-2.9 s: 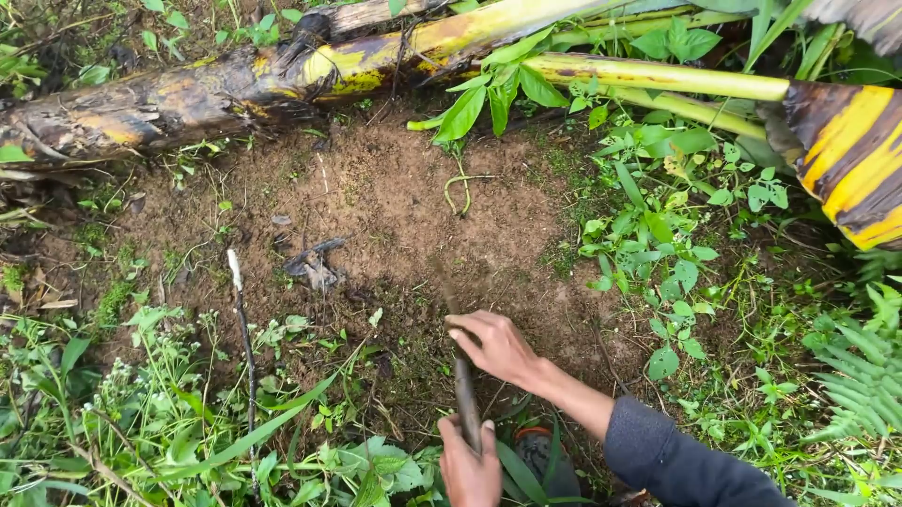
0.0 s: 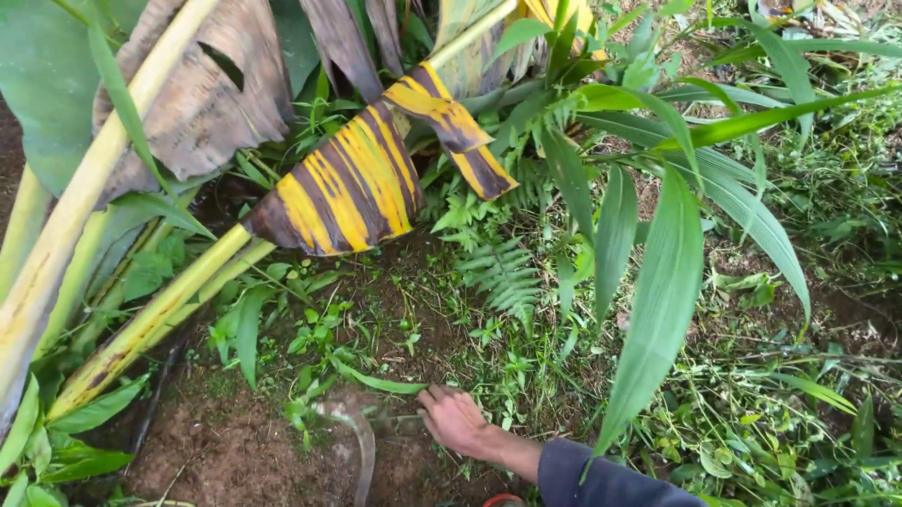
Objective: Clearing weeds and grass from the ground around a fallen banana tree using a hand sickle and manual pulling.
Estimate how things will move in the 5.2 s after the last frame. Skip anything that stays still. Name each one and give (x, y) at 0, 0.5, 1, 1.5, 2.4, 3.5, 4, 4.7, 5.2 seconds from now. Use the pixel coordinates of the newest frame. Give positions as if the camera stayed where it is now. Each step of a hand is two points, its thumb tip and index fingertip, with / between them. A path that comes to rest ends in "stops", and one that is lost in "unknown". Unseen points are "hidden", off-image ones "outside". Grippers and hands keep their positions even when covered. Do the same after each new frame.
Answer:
hand sickle with wooden handle: hidden hidden hidden (353, 440) (338, 467) outside outside outside outside
small green weed clump: (303, 415) (303, 415) (303, 415) (303, 415) (287, 417) (319, 472) outside outside outside
right hand: (427, 413)/(418, 394) (422, 388)/(415, 364) (417, 388)/(416, 363) (428, 387)/(421, 368) (419, 382)/(419, 366) (422, 384)/(419, 367) (350, 444)/(340, 430) outside outside

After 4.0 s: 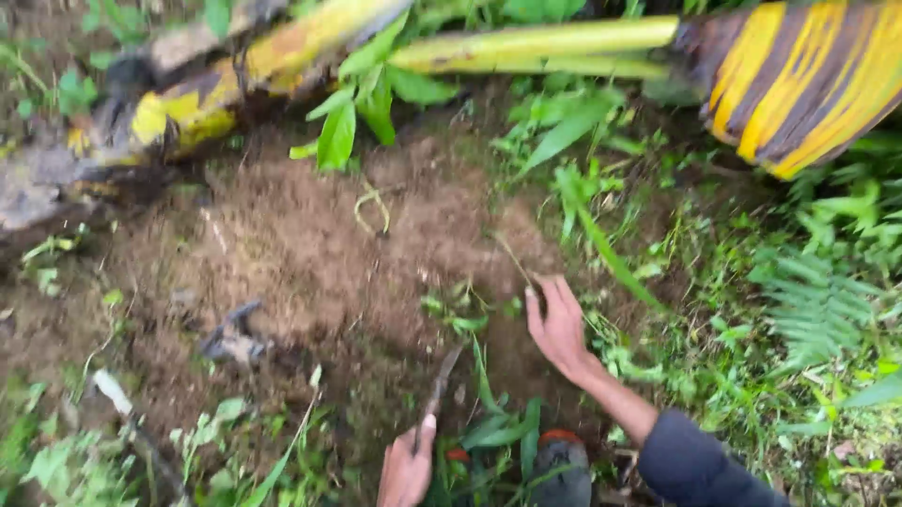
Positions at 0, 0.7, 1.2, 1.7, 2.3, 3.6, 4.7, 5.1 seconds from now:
hand sickle with wooden handle: (440, 387) (371, 370) (316, 358) (341, 347) (417, 327) (324, 339) (478, 255) (462, 256)
small green weed clump: (458, 307) (375, 319) (481, 350) (507, 367) (492, 371) stops
left hand: (430, 420)/(435, 441) (380, 448)/(373, 456) (349, 430)/(341, 435) (367, 418)/(358, 424) (423, 391)/(419, 386) (368, 407)/(357, 398) (477, 278)/(465, 302) (469, 286)/(461, 311)
right hand: (529, 296)/(528, 278) (402, 321)/(408, 279) (369, 379)/(353, 357) (452, 372)/(442, 373) (465, 203)/(461, 170) (434, 235)/(396, 219) (566, 224)/(578, 192) (567, 228)/(575, 198)

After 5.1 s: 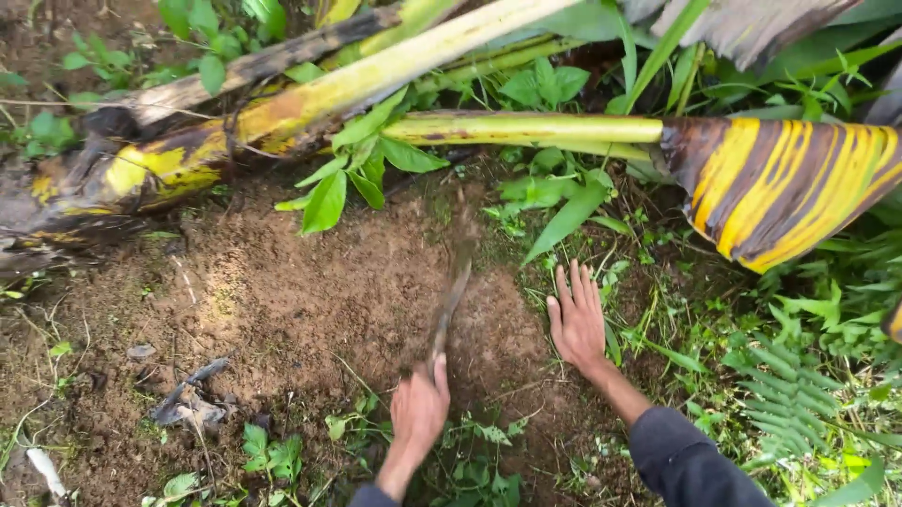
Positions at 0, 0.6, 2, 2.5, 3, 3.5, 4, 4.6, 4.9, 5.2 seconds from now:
hand sickle with wooden handle: (444, 321) (433, 301) (392, 300) (375, 302) (385, 345) (408, 251) (449, 312) (373, 298) (323, 298) (332, 311)
broad-leafed green plant with pale stem: (355, 155) (355, 155) (355, 155) (355, 155) (355, 155) (355, 155) (355, 155) (355, 155) (353, 165) (389, 167)
dark brown dried stalk piece: (424, 184) (424, 184) (424, 184) (424, 184) (424, 184) (424, 184) (428, 205) (436, 206) stops
left hand: (450, 356)/(440, 377) (438, 322)/(427, 341) (393, 338)/(392, 356) (376, 340)/(380, 359) (392, 387)/(405, 418) (408, 286)/(424, 311) (447, 356)/(454, 371) (381, 338)/(398, 361) (355, 343)/(345, 345) (343, 372)/(314, 343)

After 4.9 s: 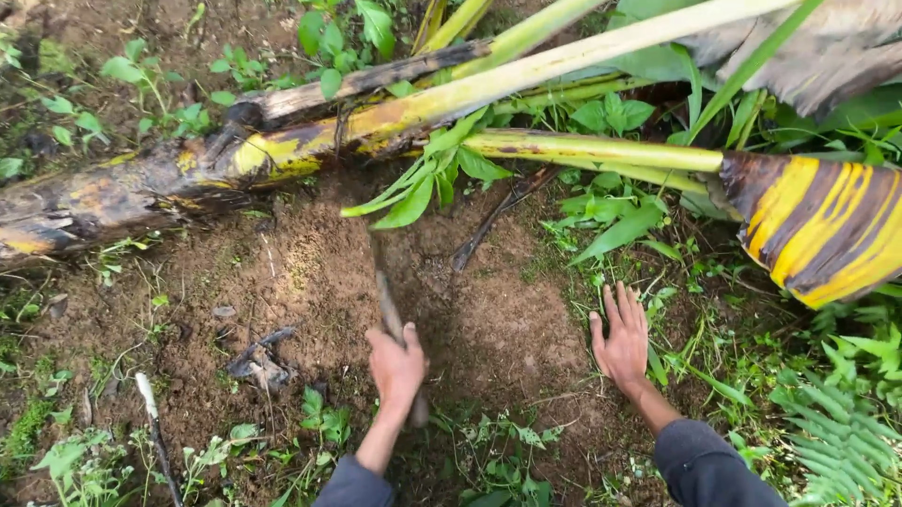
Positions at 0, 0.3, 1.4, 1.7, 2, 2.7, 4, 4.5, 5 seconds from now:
hand sickle with wooden handle: (385, 289) (393, 300) (329, 262) (377, 241) (352, 310) (363, 309) (334, 359) (353, 279) (446, 208)
broad-leafed green plant with pale stem: (437, 169) (468, 173) (491, 194) (508, 190) (542, 256) (545, 264) (496, 426) stops
dark brown dried stalk piece: (496, 214) (496, 214) (496, 214) (496, 214) (496, 214) (496, 214) (502, 228) (492, 297) (398, 407)
left hand: (408, 333)/(398, 335) (395, 358)/(372, 327) (304, 325)/(307, 289) (347, 299)/(358, 263) (304, 360)/(311, 322) (313, 368)/(335, 324) (286, 394)/(282, 396) (323, 333)/(316, 298) (422, 238)/(431, 201)
right hand: (593, 317)/(608, 287) (594, 315)/(608, 286) (595, 315)/(608, 288) (595, 314)/(607, 288) (594, 315)/(610, 287) (507, 274)/(505, 255) (520, 267)/(475, 240) (446, 354)/(441, 357) outside

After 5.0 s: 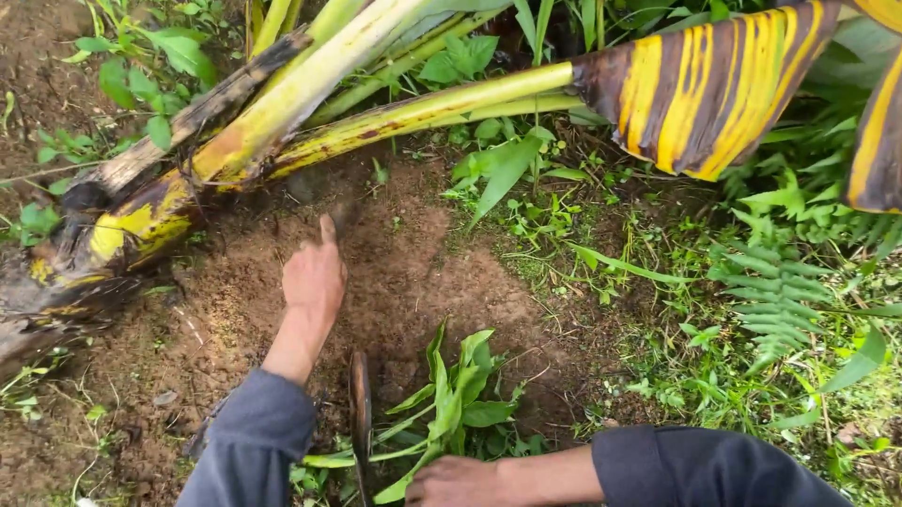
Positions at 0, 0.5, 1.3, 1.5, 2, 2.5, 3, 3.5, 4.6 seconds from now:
hand sickle with wooden handle: (340, 218) (330, 243) (298, 260) (296, 247) (301, 264) (284, 338) (378, 290) (348, 330) (460, 307)
left hand: (327, 257)/(322, 217) (308, 278)/(310, 237) (276, 301)/(279, 281) (294, 296)/(294, 284) (282, 323)/(282, 329) (251, 396)/(248, 365) (349, 344)/(355, 305) (345, 405)/(327, 396) (457, 338)/(461, 359)
right hand: outside (402, 482)/(402, 479) (458, 320)/(445, 282) (464, 330)/(457, 301) (471, 276)/(457, 247) (467, 272)/(436, 249) (459, 376)/(438, 375) (472, 325)/(470, 327) (544, 278)/(547, 280)

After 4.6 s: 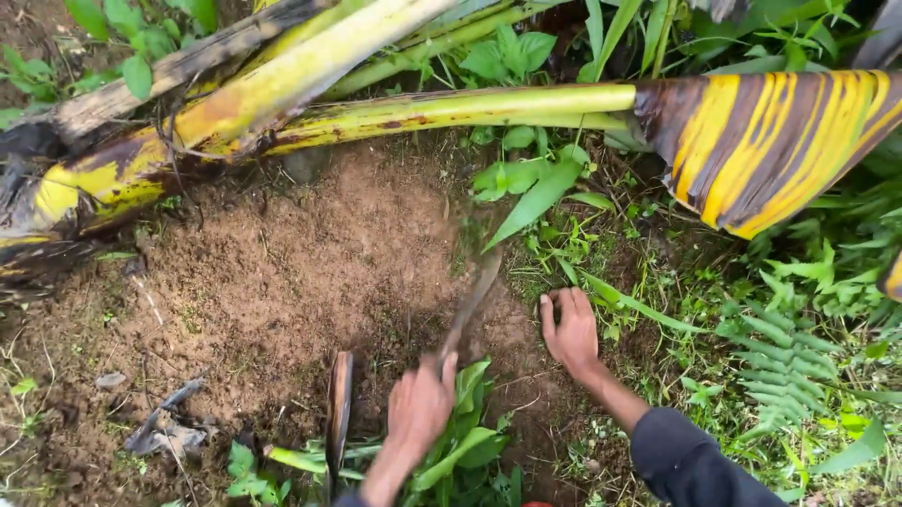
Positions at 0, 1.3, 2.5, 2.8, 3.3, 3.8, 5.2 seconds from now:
hand sickle with wooden handle: (458, 324) (408, 397) (475, 366) (495, 288) (481, 272) (447, 236) (393, 203)
left hand: (452, 358)/(452, 379) (397, 446)/(385, 462) (472, 398)/(458, 418) (492, 318)/(469, 330) (476, 299)/(457, 314) (447, 270)/(433, 289) (397, 245)/(387, 265)

